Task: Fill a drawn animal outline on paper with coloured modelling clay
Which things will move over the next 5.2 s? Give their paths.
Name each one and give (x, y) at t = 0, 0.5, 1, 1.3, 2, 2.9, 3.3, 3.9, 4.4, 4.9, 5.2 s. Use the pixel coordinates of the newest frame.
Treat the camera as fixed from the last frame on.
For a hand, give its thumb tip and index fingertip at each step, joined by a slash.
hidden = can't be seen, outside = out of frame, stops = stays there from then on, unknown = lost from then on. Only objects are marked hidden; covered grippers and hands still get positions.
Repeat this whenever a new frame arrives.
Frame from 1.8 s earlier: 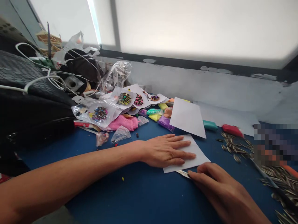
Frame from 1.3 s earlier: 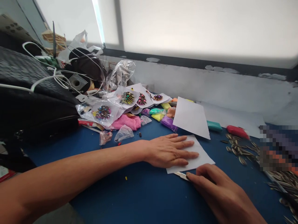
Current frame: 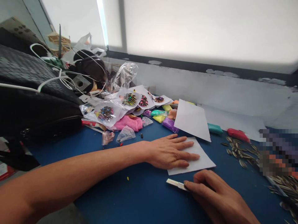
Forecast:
slim metal craft knife: (180, 185) (224, 166) (227, 168) (227, 170) (218, 159) (257, 196) (241, 183) (225, 170) (216, 158) (228, 155) (228, 155)
white paper piece: (193, 159) (196, 162) (194, 164) (206, 151) (195, 121) (195, 101) (179, 120) stops
white paper piece: hidden hidden hidden (175, 172) (175, 172) (192, 166) (190, 167) (172, 177) (172, 189) (180, 195) (199, 180)
left hand: (189, 167)/(199, 158) (190, 170)/(197, 151) (183, 153)/(176, 148) (191, 135)/(184, 140) (180, 127)/(180, 123) (176, 101)/(180, 102) (162, 124)/(173, 121) (189, 142)/(186, 148) (188, 162)/(185, 158) (201, 162)/(190, 156) (199, 138)/(191, 140)
right hand: (193, 193)/(185, 189) (231, 169)/(225, 163) (232, 171)/(225, 168) (231, 172)/(224, 167) (225, 174)/(206, 170) (232, 179)/(227, 176) (226, 183)/(221, 183) (225, 174)/(229, 175) (221, 160)/(224, 170) (196, 169)/(198, 181) (216, 162)/(217, 173)

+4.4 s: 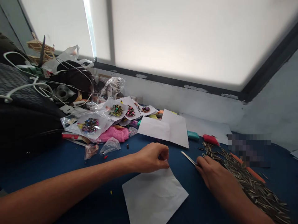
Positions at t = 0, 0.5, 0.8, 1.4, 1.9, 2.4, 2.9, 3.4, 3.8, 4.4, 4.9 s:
slim metal craft knife: (192, 161) (199, 159) stops
white paper piece: (155, 195) (160, 199) (176, 182) (175, 181) (174, 178) (177, 161) (182, 146) (175, 144) (178, 130) (189, 195) (178, 184)
left hand: (169, 167)/(166, 163) (177, 166)/(169, 161) (175, 144)/(171, 146) (170, 168)/(167, 165) (166, 157)/(169, 159) (174, 150)/(175, 149) (183, 157)/(183, 157) (179, 159)/(179, 154) (170, 142)/(173, 144) (184, 217)/(170, 186) (183, 206)/(179, 166)
right hand: (196, 163)/(199, 171) (173, 172)/(176, 183) (189, 164)/(191, 175) (191, 164)/(189, 169) (194, 166)/(190, 167) (198, 159)/(197, 158) (197, 160)/(199, 159) (192, 162)/(189, 161) (194, 159)/(192, 159) (189, 167)/(185, 168) (183, 178)/(177, 165)

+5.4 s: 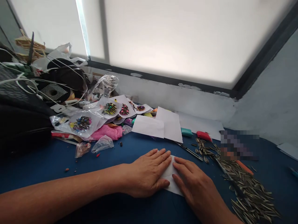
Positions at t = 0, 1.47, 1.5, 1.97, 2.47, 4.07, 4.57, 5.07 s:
white paper piece: (170, 176) (176, 171) (176, 170) (172, 175) (172, 175) (172, 175) (172, 175) (168, 172)
black and clear pen: (223, 169) (223, 169) (223, 169) (221, 164) (218, 157) hidden hidden (193, 154)
left hand: (171, 185)/(173, 160) (167, 177)/(176, 165) (166, 177)/(176, 165) (170, 181)/(178, 163) (170, 182)/(177, 164) (163, 181)/(166, 154) (161, 184)/(164, 149) (162, 184)/(164, 165)
right hand: (176, 174)/(170, 164) (163, 194)/(165, 203) (166, 189)/(169, 199) (217, 159)/(219, 169) (214, 149)/(217, 162) unknown

